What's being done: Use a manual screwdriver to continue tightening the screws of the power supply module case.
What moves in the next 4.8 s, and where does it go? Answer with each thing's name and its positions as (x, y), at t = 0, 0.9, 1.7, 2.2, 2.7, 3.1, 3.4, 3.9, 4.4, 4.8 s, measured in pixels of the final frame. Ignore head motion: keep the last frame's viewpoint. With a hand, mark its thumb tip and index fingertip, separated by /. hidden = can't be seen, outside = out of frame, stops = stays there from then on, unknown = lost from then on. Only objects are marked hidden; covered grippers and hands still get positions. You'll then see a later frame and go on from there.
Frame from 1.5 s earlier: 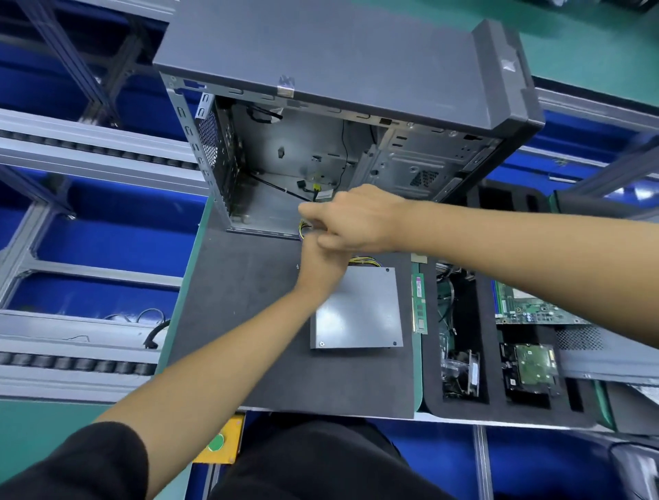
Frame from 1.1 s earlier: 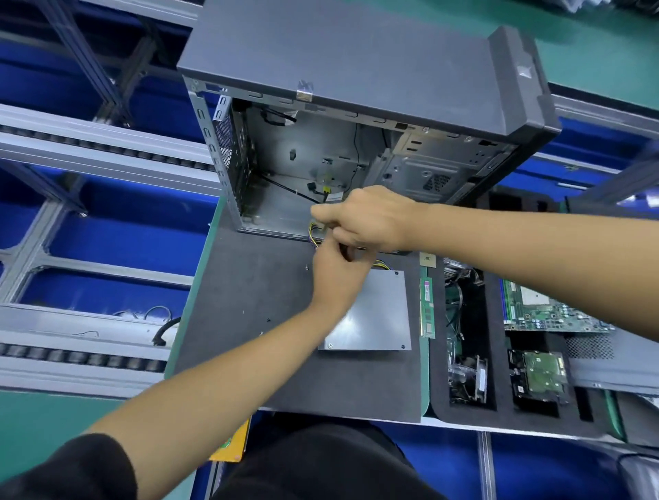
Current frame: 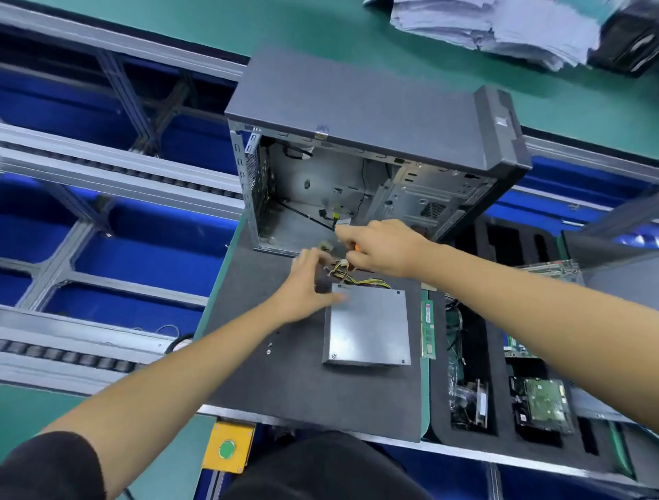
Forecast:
orange and black screwdriver: (356, 248) (394, 296) (400, 316) (385, 326) (387, 328) (386, 323) (376, 311) (375, 305) (375, 300) (374, 291)
left hand: (347, 294)/(334, 268) (342, 294)/(338, 285) (346, 335)/(334, 307) (338, 351)/(338, 325) (275, 351)/(270, 344) (258, 332)/(262, 336) (261, 318)/(264, 324) (277, 331)/(272, 327) (263, 319)/(277, 309) (284, 325)/(279, 321)
right hand: (349, 251)/(355, 247) (393, 291)/(400, 291) (414, 317)/(411, 311) (405, 339)/(408, 338) (407, 342)/(410, 340) (405, 341)/(405, 342) (396, 332)/(394, 332) (391, 326)/(390, 326) (389, 322)/(390, 321) (388, 312)/(389, 311)

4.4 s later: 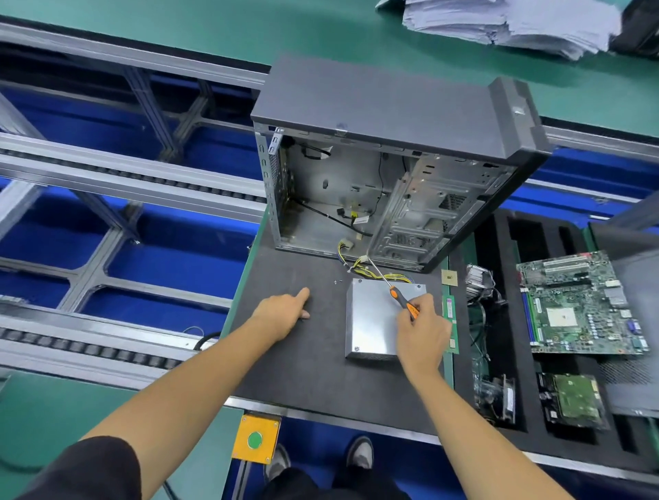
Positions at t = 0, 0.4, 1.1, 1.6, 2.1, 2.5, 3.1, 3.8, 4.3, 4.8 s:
orange and black screwdriver: (395, 294) (395, 284) (390, 272) (391, 272) (391, 271) (391, 272) (407, 272) (542, 347) (526, 354) (460, 334)
left hand: (287, 315)/(299, 305) (307, 320)/(302, 316) (335, 284)/(338, 267) (326, 269)/(322, 269) (345, 282)/(342, 275) (337, 273)/(327, 276) (337, 306)/(339, 309) (502, 357)/(507, 360) (504, 366)/(500, 369) (462, 343)/(467, 354)
right hand: (411, 315)/(411, 314) (409, 305)/(410, 304) (406, 290)/(406, 291) (406, 292)/(406, 291) (406, 291)/(405, 292) (408, 291)/(408, 291) (418, 295)/(418, 302) (547, 374)/(544, 381) (533, 378)/(529, 381) (457, 359)/(465, 354)

